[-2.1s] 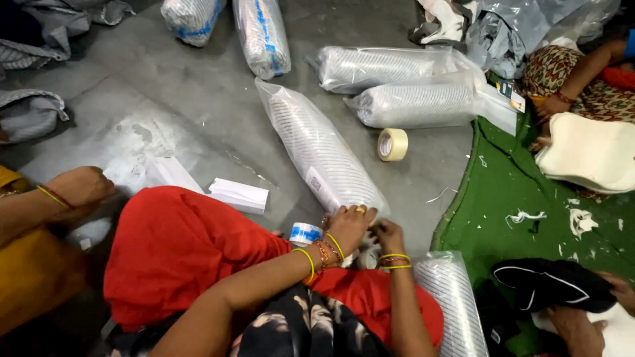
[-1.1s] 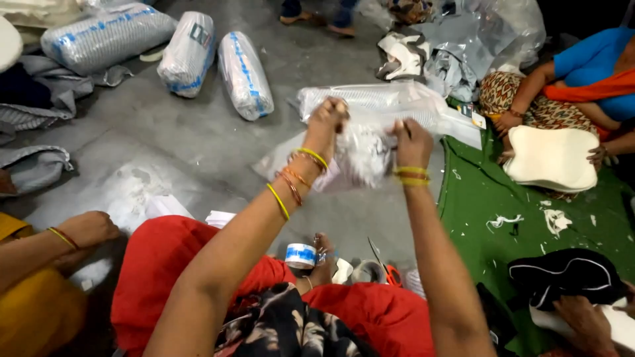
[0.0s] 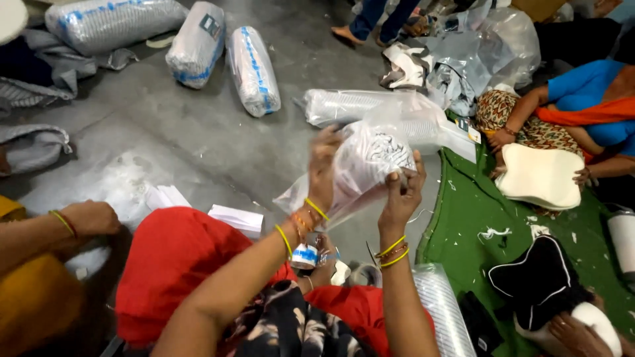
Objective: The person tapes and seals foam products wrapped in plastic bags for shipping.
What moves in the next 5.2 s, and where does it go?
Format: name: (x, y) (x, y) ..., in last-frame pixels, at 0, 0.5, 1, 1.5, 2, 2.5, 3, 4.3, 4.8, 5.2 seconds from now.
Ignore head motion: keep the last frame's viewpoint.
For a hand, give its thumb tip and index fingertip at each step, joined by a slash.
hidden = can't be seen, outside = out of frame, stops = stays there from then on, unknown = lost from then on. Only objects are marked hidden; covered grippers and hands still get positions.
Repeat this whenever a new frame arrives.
striped foam roll in plastic bag with white label: (357, 171) (355, 173) (361, 175) (359, 180) (351, 183) (339, 185) (346, 182) (336, 176) (335, 174) (340, 178)
left hand: (335, 152)/(336, 133) (353, 145)/(326, 106) (374, 136)/(373, 134) (359, 119)/(358, 130) (356, 125)/(354, 138) (359, 168)/(347, 143) (355, 153)/(360, 139) (363, 143)/(368, 139) (363, 150)/(375, 136) (363, 144)/(372, 137)
right hand: (394, 173)/(397, 173) (389, 174)/(398, 174) (401, 166)/(401, 162) (428, 175)/(419, 159) (362, 187)/(380, 153) (373, 169)/(377, 165) (399, 180)/(391, 185) (355, 168)/(369, 139) (363, 156)/(381, 138) (328, 266)/(336, 264)

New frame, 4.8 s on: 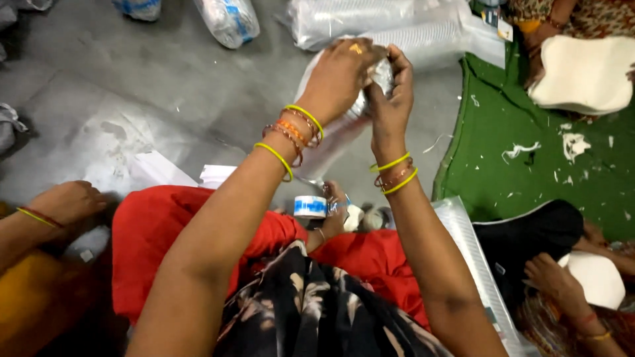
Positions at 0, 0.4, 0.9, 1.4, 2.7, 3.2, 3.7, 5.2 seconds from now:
striped foam roll in plastic bag with white label: (335, 109) (342, 115) (340, 111) (331, 95) (333, 80) (338, 80) (339, 94) (327, 67)
white tape roll with blue print: (311, 206) (311, 206) (317, 201) (360, 134) (380, 42) (393, 84) (374, 123) (330, 183)
left hand: (368, 72)/(383, 50) (368, 64)/(379, 53) (357, 66)/(365, 47) (352, 80)/(360, 27) (358, 84)/(359, 60) (368, 53)/(358, 30) (356, 67)/(363, 28) (354, 28)/outside
right hand: (369, 80)/(391, 51) (340, 203)/(348, 199) (330, 188)/(328, 181) (378, 57)/(386, 50) (376, 34)/(373, 31) (421, 84)/(407, 86) (382, 121)/(374, 115) (331, 176)/(328, 176)

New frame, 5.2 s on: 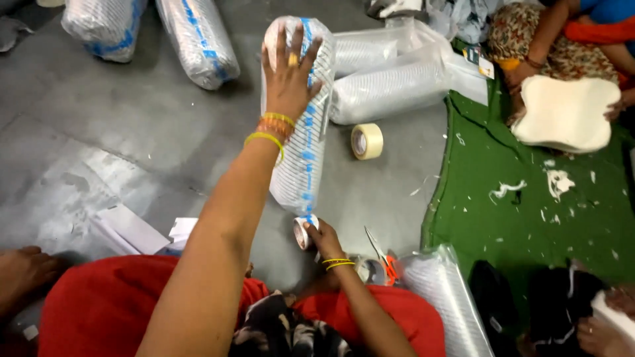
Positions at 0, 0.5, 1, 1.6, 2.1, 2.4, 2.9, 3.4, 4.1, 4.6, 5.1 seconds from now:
striped foam roll in plastic bag with white label: (298, 119) (288, 151) (290, 152) (308, 207) (303, 201) (294, 169) (290, 161) (318, 155) (329, 133) (316, 178) (295, 172)
white tape roll with blue print: (306, 231) (298, 237) (317, 189) (345, 107) (344, 98) (347, 169) (332, 165) (319, 201) (310, 184) (297, 173) (283, 169)
left hand: (325, 82)/(321, 41) (277, 170)/(260, 181) (274, 160)/(303, 167) (319, 192)/(343, 170) (333, 156)/(314, 125) (324, 115)/(299, 78) (330, 126)/(349, 112) (359, 130)/(377, 119) (318, 171)/(299, 135) (310, 157)/(305, 148) (295, 153)/(288, 147)
right hand: (307, 223)/(305, 222) (299, 222)/(302, 232) (322, 172)/(317, 172) (349, 71)/(339, 87) (349, 78)/(339, 81) (351, 147)/(337, 150) (329, 152)/(318, 158) (306, 226)/(312, 211) (302, 200)/(302, 191) (361, 255)/(363, 256) (378, 260)/(387, 261)

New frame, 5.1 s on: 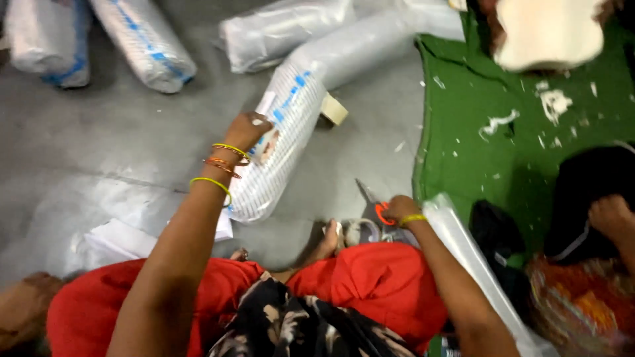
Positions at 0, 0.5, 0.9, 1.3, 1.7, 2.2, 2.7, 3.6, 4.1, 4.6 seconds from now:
striped foam roll in plastic bag with white label: (273, 144) (257, 158) (257, 158) (257, 158) (257, 158) (257, 158) (254, 160) (261, 141) (259, 153) (246, 142)
white tape roll with blue print: (264, 145) (272, 155) (266, 155) (266, 157) (258, 156) (217, 182) hidden hidden hidden hidden
orange-handled scissors: (378, 208) (298, 160) (290, 147) (295, 149) (335, 180) (373, 171) (383, 167) stops
blue tape roll: hidden hidden hidden hidden hidden hidden hidden (426, 334) (408, 332) (496, 341)
left hand: (270, 125)/(264, 122) (279, 135)/(266, 130) (275, 136)/(267, 134) (274, 136)/(266, 135) (269, 150)/(265, 141) (229, 190)/(232, 177) (255, 208)/(226, 163) (234, 182)/(220, 150) (236, 178)/(222, 156) (217, 179)/(200, 159)
right hand: (384, 215)/(394, 213) (313, 160)/(317, 176) (299, 152)/(313, 162) (300, 159)/(312, 161) (333, 189)/(344, 185) (365, 181)/(369, 169) (279, 139)/(284, 106) (356, 311)/(355, 290) (415, 339)/(430, 332) (465, 332)/(467, 320)

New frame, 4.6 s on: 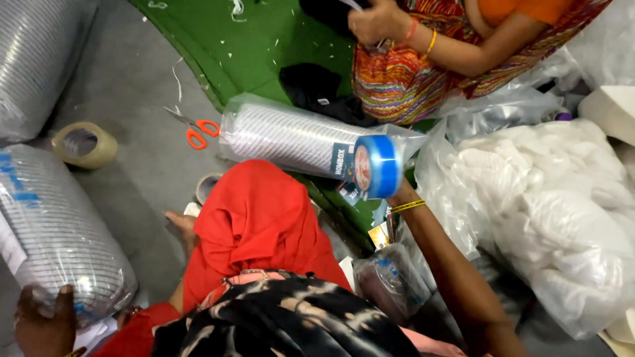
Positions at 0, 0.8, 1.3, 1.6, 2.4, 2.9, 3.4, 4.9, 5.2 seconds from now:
blue tape roll: (378, 167) (236, 233) (106, 300) (93, 318) (68, 325) (97, 317) (84, 331) (76, 348) (68, 355)
left hand: (70, 292)/(28, 298) (200, 241)/(168, 230) (106, 284)/(128, 244) (76, 303)/(111, 259) outside/(67, 297) (99, 323)/(107, 286) (92, 344)/(94, 301) (74, 356)/(80, 313) outside/(68, 322)
right hand: (360, 181)/(356, 170) (249, 209)/(241, 187) (164, 246)/(128, 246) (172, 288)/(132, 291) (172, 288)/(157, 263) (189, 292)/(162, 264) (194, 288)/(155, 269) (181, 288)/(154, 275) (177, 286)/(149, 280)

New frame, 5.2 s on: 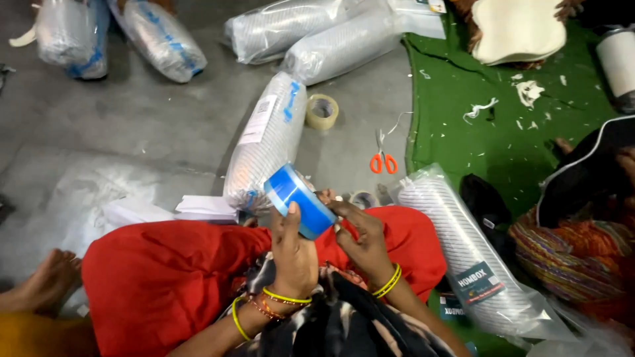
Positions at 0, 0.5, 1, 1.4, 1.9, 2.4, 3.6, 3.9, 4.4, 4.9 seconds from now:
blue tape roll: (301, 201) (303, 202) (302, 204) (306, 204) (298, 213) (280, 196) (288, 201) (287, 206) (286, 200) (290, 196)
left hand: (292, 205)/(301, 187) (288, 205)/(299, 183) (285, 210)/(296, 189) (282, 194)/(307, 185) (284, 193)/(305, 193) (249, 180)/(272, 169) (258, 176)/(288, 170) (258, 175)/(292, 179) (314, 226)/(301, 196) (314, 231)/(295, 193)
right hand: (339, 227)/(332, 209) (343, 223)/(330, 207) (338, 221)/(328, 206) (344, 215)/(341, 206) (336, 222)/(327, 207) (337, 219)/(326, 205) (319, 229)/(319, 218) (311, 217)/(303, 211) (306, 193)/(305, 177) (328, 220)/(316, 210)

